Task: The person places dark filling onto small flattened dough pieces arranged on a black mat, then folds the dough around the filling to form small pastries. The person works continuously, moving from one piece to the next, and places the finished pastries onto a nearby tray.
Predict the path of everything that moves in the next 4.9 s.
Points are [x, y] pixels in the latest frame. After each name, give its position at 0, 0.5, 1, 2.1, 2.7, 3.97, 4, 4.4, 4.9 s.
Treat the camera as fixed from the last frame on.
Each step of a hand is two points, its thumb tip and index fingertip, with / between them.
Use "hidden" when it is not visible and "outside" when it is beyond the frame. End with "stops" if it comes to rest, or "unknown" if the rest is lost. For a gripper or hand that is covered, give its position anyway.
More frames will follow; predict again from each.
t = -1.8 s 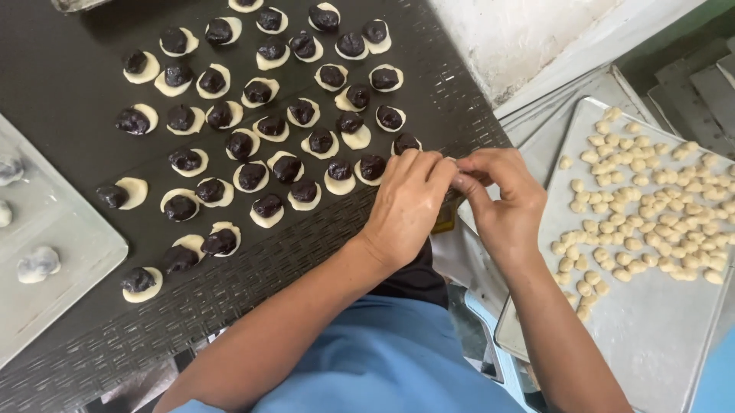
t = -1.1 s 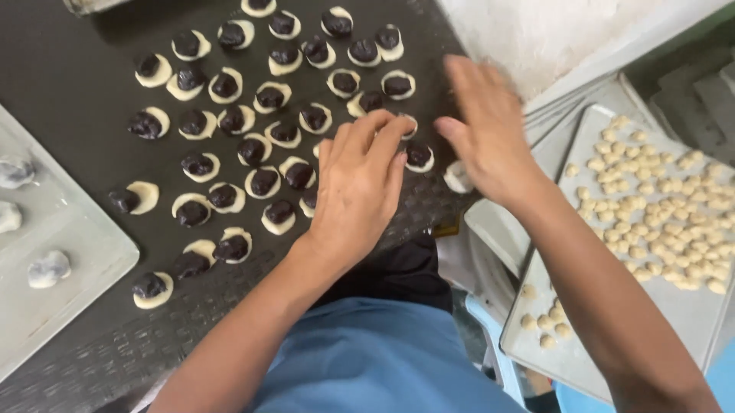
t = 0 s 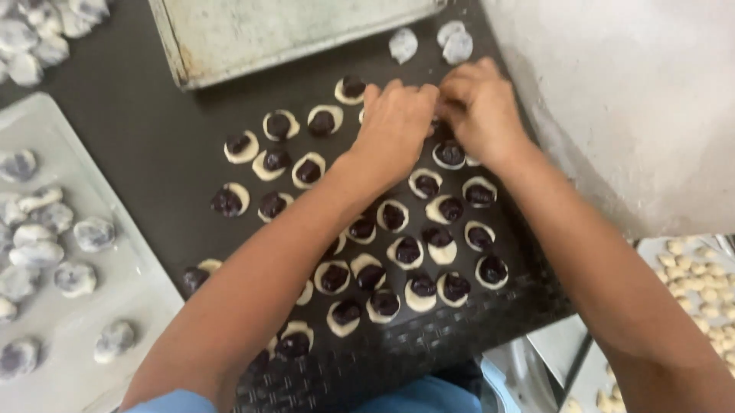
dough pastry with dark filling: [436, 116] [432, 123] [486, 166] [582, 319] [554, 303] [557, 295] [558, 295] [544, 296] [544, 284]
left hand: [421, 124]/[423, 116] [403, 117]/[425, 109] [499, 160]/[473, 180] [553, 316]/[606, 287] [556, 308]/[556, 303] [551, 301]/[552, 296] [553, 303]/[554, 298] [510, 280]/[523, 262] [490, 272]/[518, 262]
right hand: [435, 103]/[439, 105] [432, 147]/[433, 114] [467, 198]/[502, 140] [571, 300]/[571, 316] [538, 301]/[558, 292] [553, 301]/[569, 303] [552, 298]/[571, 300] [532, 254]/[535, 190] [549, 288]/[544, 254]

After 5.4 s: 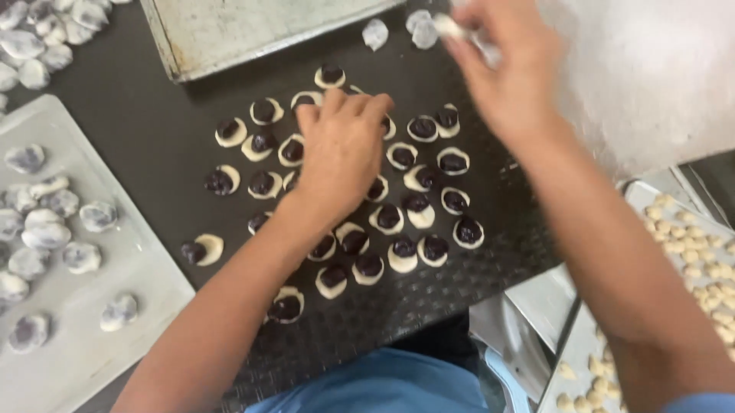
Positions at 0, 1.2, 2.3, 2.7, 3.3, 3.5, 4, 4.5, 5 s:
dough pastry with dark filling: [451, 29] [398, 58] stops
dough pastry with dark filling: [447, 119] [464, 122] [554, 240] [551, 270] [528, 264] [524, 268] [533, 270] [528, 268] [523, 266]
left hand: [365, 121]/[385, 109] [459, 133]/[466, 105] [546, 214]/[540, 207] [540, 251]/[543, 251] [516, 264]/[511, 261] [511, 259]/[505, 265] [521, 269]/[519, 270] [523, 265]/[520, 261] [484, 251]/[493, 226]
right hand: [451, 33]/[459, 27] [450, 132]/[462, 113] [564, 248]/[572, 229] [544, 279]/[560, 273] [525, 267]/[529, 261] [526, 266]/[529, 259] [523, 263]/[532, 265] [517, 269]/[535, 266] [498, 210]/[502, 158]

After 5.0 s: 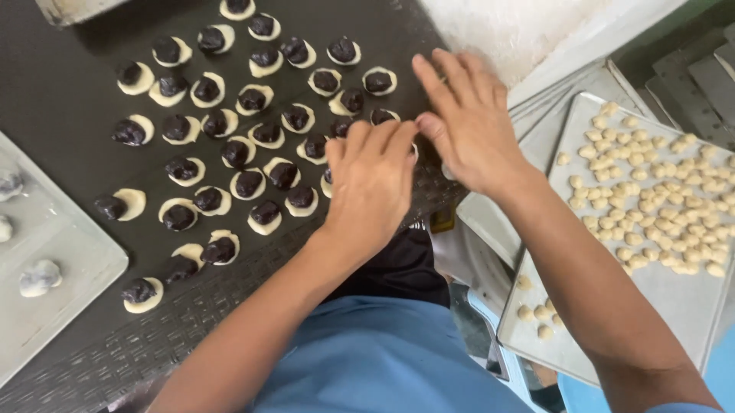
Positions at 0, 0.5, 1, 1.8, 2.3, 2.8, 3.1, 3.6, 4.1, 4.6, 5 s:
dough pastry with dark filling: [451, 169] [452, 163] outside outside stops
dough pastry with dark filling: [343, 52] [343, 52] [343, 52] [342, 47] [336, 7] [343, 9] [354, 28] [353, 38] [350, 34] [350, 33] [335, 31]
left hand: [409, 158]/[413, 128] [357, 132]/[366, 98] [322, 35]/[318, 13] [337, 66]/[332, 40] outside/[358, 14] [362, 9]/[357, 14] outside/[353, 18] [349, 40]/[341, 43] [349, 54]/[341, 51] [350, 45]/[346, 50] [290, 51]/outside
right hand: [420, 115]/[419, 60] [447, 164]/[449, 131] outside [344, 64]/[343, 40] [336, 21]/outside [341, 14]/outside [348, 53]/[359, 31] [365, 60]/[371, 41] [358, 48]/[362, 38] [347, 41]/[357, 30] outside

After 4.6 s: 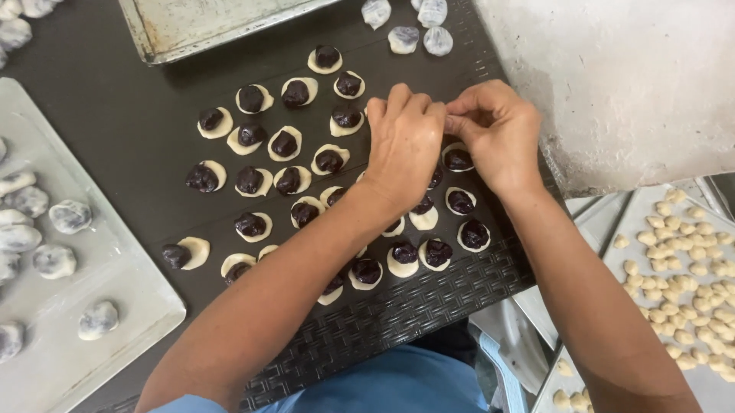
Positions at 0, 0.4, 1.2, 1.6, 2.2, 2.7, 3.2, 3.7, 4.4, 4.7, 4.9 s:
dough pastry with dark filling: [448, 120] [436, 121] [475, 30] [455, 56] stops
dough pastry with dark filling: [457, 158] [457, 158] [457, 158] [472, 157] [471, 163] [502, 156] [507, 156] [499, 171] [483, 167] [475, 168] [481, 160]
left hand: [439, 122]/[435, 128] [384, 132]/[407, 78] [359, 205]/[377, 181] [458, 154]/[461, 157] [458, 172]/[456, 157] [515, 132]/[500, 158] [502, 143]/[504, 141] [489, 165]/[507, 126] [444, 162]/[459, 123] [416, 160]/[433, 139] [380, 148]/[422, 126]
right hand: [438, 119]/[450, 111] [419, 63]/[422, 19] [468, 29]/[489, 20] [470, 155]/[471, 150] [463, 180]/[466, 156] [487, 160]/[512, 128] [512, 161]/[520, 146] [484, 161]/[498, 162] [481, 112]/[489, 63] [448, 117]/[455, 65] [481, 162]/[478, 132]

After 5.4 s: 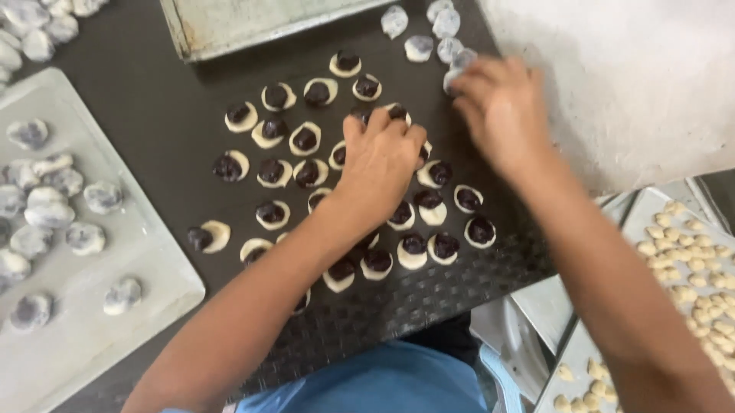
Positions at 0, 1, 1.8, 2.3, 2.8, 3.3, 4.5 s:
dough pastry with dark filling: hidden [443, 131] [510, 174] [500, 173] stops
left hand: [415, 164]/[414, 144] [445, 147]/[434, 151] [512, 166]/[525, 160] [490, 180]/[495, 156] [488, 172]/[481, 169] [478, 166]/[491, 149] [468, 219]/[478, 202]
right hand: [457, 102]/[457, 87] [442, 162]/[451, 130] [525, 181]/[535, 170] [503, 182]/[520, 157] [511, 189]/[518, 170] [520, 129]/[510, 105] [476, 219]/[480, 198]

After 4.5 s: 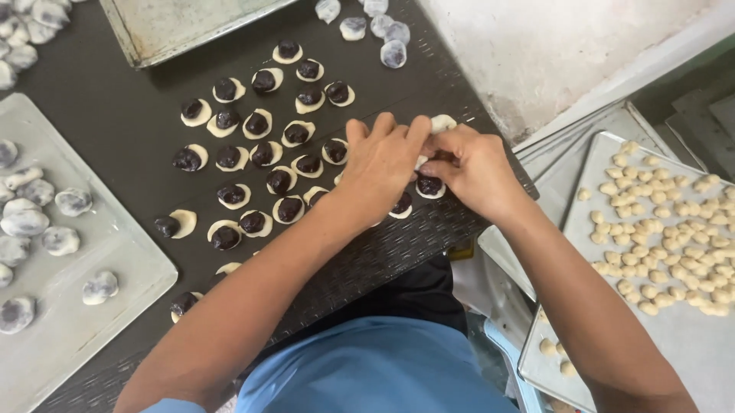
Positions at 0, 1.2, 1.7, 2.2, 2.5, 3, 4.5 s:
dough pastry with dark filling: [423, 161] [482, 191] [475, 182] [472, 180] [473, 182] [475, 183] hidden
dough pastry with dark filling: [430, 185] hidden hidden hidden hidden hidden [442, 177]
left hand: [413, 171]/[417, 151] [492, 176]/[491, 144] [465, 173]/[465, 165] [461, 180]/[460, 165] [466, 186]/[463, 173] [472, 182]/[462, 184] [451, 187]/[435, 183]
right hand: [421, 169]/[421, 148] [478, 190]/[491, 176] [485, 185]/[489, 178] [478, 173]/[482, 170] [470, 192]/[486, 188] [471, 182]/[477, 180] [453, 186]/[450, 177]

